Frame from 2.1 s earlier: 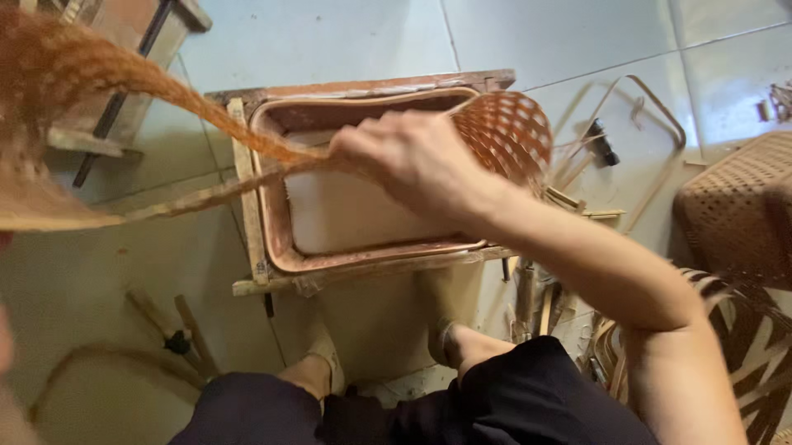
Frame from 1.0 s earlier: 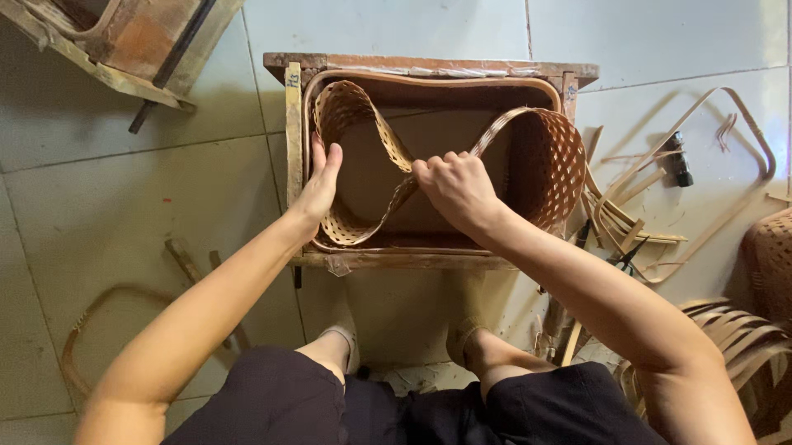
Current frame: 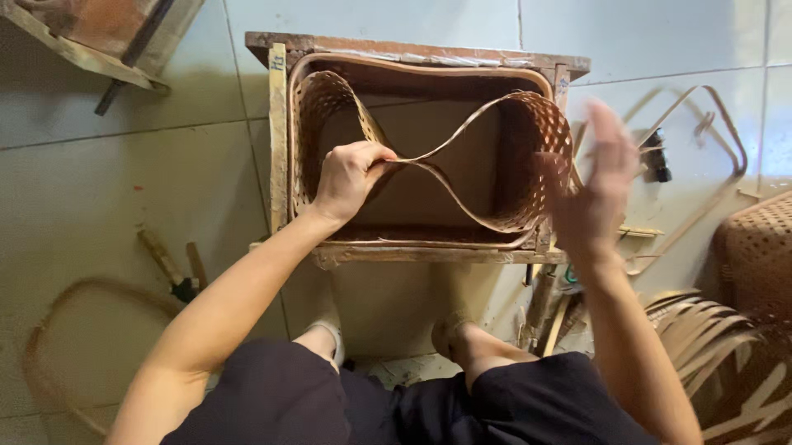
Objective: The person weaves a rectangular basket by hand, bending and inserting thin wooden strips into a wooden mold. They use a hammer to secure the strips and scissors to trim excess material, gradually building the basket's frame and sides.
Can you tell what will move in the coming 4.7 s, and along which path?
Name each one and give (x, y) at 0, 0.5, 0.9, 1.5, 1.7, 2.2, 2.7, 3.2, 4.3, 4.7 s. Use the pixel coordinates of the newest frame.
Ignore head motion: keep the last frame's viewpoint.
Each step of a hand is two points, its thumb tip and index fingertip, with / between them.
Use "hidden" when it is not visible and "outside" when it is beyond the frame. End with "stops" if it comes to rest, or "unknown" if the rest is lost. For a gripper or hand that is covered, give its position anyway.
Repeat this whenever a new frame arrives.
woven bamboo basket sleeve: (431, 158) (407, 159) (402, 151) (428, 159) (419, 158) (415, 157) (425, 158) (413, 161) (411, 157) (428, 155)
left hand: (388, 163)/(391, 155) (401, 166)/(397, 162) (425, 229)/(433, 202) (313, 79)/(308, 27) (328, 99)/(325, 55) (392, 268)/(386, 240) (415, 245)/(420, 208) (409, 226)/(428, 217) (423, 118)/(417, 125) (438, 124)/(437, 39)
right hand: (524, 162)/(550, 120) (512, 174)/(509, 172) (508, 163)/(511, 162) (480, 110)/(467, 87) (522, 100)/(549, 44) (515, 109)/(532, 61) (442, 247)/(433, 236) (504, 277)/(497, 230) (554, 96)/(550, 97) (330, 282)/(329, 218)

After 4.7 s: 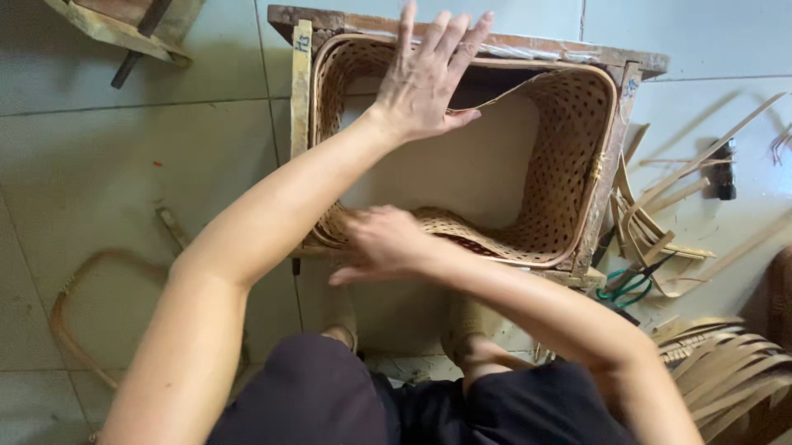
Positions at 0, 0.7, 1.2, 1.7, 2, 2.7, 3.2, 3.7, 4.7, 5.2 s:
woven bamboo basket sleeve: (460, 151) (457, 156) (455, 159) (456, 157) (454, 159) (455, 159) (449, 165) (453, 157) stops
thin rectangular bamboo hoop: (730, 195) (730, 195) (730, 195) (730, 195) (730, 195) (730, 195) (730, 195) (730, 195) (724, 214) outside
left hand: (475, 118)/(482, 22) (474, 99)/(476, 29) (476, 93)/(467, 39) (479, 93)/(473, 33) (477, 92)/(470, 31) (466, 66)/(463, 38) (468, 110)/(476, 47) (416, 283)/(445, 249) outside (597, 256)/(616, 238)
right hand: (348, 280)/(351, 212) (428, 135)/(421, 123) (434, 121)/(423, 104) (491, 75)/(489, 55) (488, 66)/(490, 49) (444, 127)/(442, 109) (415, 144)/(415, 131) (415, 241)/(403, 228) (681, 234)/(681, 244) outside

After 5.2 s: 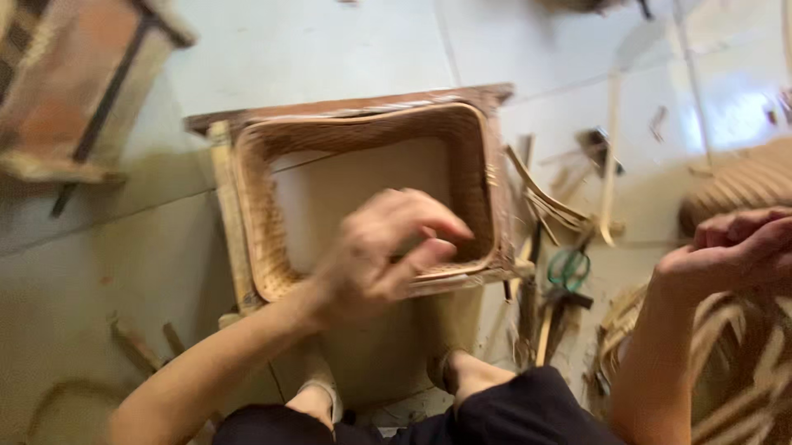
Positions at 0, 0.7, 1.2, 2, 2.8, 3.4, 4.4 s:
thin rectangular bamboo hoop: (699, 161) (379, 184) (364, 205) (359, 204) (356, 209) (358, 210) (362, 201)
left hand: (459, 247)/(476, 233) (392, 269)/(411, 261) (394, 278)/(405, 270) (359, 237)/(373, 226) (335, 161)/(338, 166) (332, 180)/(334, 179) (316, 271)/(338, 267)
right hand: (695, 240)/(702, 236) (514, 102)/(503, 87) (414, 124)/(413, 121) (470, 129)/(460, 124) (449, 198)/(445, 170) (386, 261)/(391, 264) (382, 262)/(366, 258)

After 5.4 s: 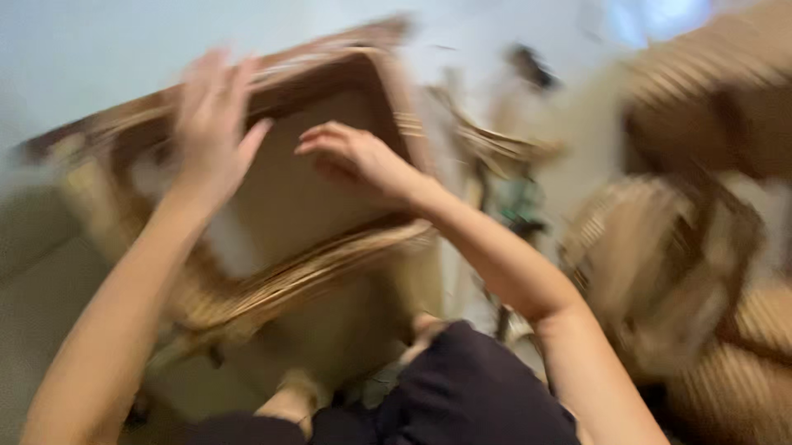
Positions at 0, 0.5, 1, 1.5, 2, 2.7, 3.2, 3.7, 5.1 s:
thin rectangular bamboo hoop: hidden (651, 263) (775, 237) (324, 166) (266, 146) (274, 147) (256, 139) (257, 152) (249, 150)
left hand: (272, 127)/(256, 66) (344, 284)/(356, 255) (337, 272)/(346, 251) (222, 296)/(218, 280) (212, 303)/(196, 296) (228, 307)/(203, 295) (231, 310)/(212, 288) (235, 308)/(214, 293) (231, 302)/(192, 276)
right hand: (340, 161)/(320, 146) (676, 282)/(695, 285) (649, 264)/(657, 247) (354, 276)/(311, 272) (313, 256)/(284, 249) (319, 252)/(302, 247) (382, 53)/(390, 42) (388, 83)/(392, 59) (220, 50)/(212, 54)

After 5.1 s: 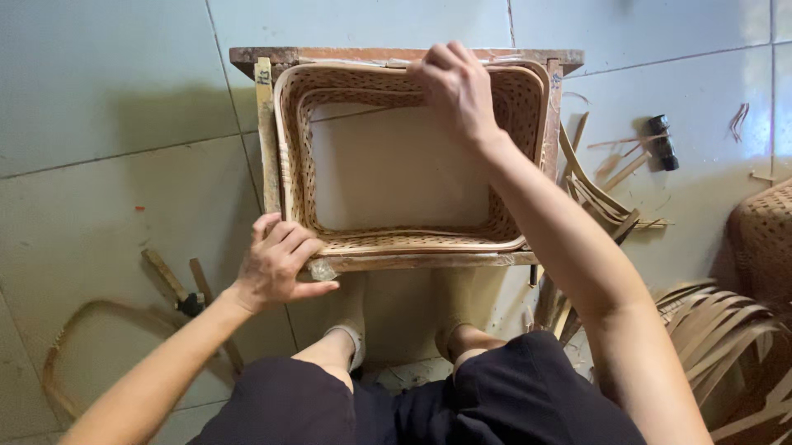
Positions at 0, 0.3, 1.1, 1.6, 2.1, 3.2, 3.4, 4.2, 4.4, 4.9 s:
left hand: (341, 276)/(321, 240) (406, 121)/(421, 66) (419, 91)/(424, 87) (421, 85)/(426, 87) (420, 85)/(423, 88) (428, 128)/(429, 125) (424, 122)/(427, 121) (357, 114)/(371, 106) (271, 123)/(250, 111) (282, 140)/(256, 130)
right hand: (422, 65)/(413, 67) (427, 94)/(420, 82) (535, 175)/(560, 150) (549, 167)/(557, 148) (533, 166)/(562, 141) (537, 137)/(543, 136) (535, 136)/(558, 127) (395, 126)/(395, 105) (396, 121)/(395, 117) (391, 131)/(396, 131)

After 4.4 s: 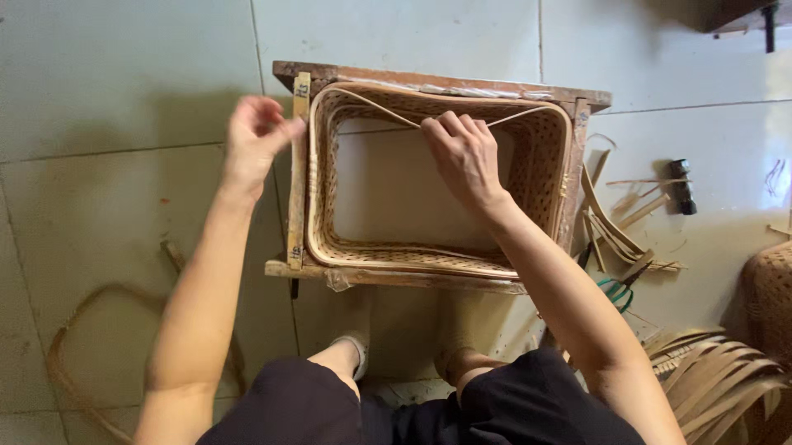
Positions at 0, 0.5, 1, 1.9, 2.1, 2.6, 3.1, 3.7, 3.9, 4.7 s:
thin rectangular bamboo hoop: (438, 180) (434, 172) (435, 174) (435, 179) (433, 177) (432, 180) (430, 181) (433, 175) (424, 172) (448, 166)
left hand: (306, 125)/(287, 111) (314, 142)/(288, 129) (316, 144)/(287, 132) (483, 130)/(466, 65) (484, 131)/(467, 66) (487, 129)/(466, 72) (488, 123)/(463, 81) (467, 187)/(470, 153) (451, 249)/(451, 243) (447, 279)/(450, 239)
right hand: (430, 132)/(430, 128) (425, 142)/(430, 143) (422, 137)/(427, 139) (389, 269)/(399, 259) (390, 270)/(401, 258) (388, 262)/(399, 256) (386, 256)/(398, 249) (520, 261)/(522, 255) (540, 246)/(550, 249) (396, 179)/(396, 172)

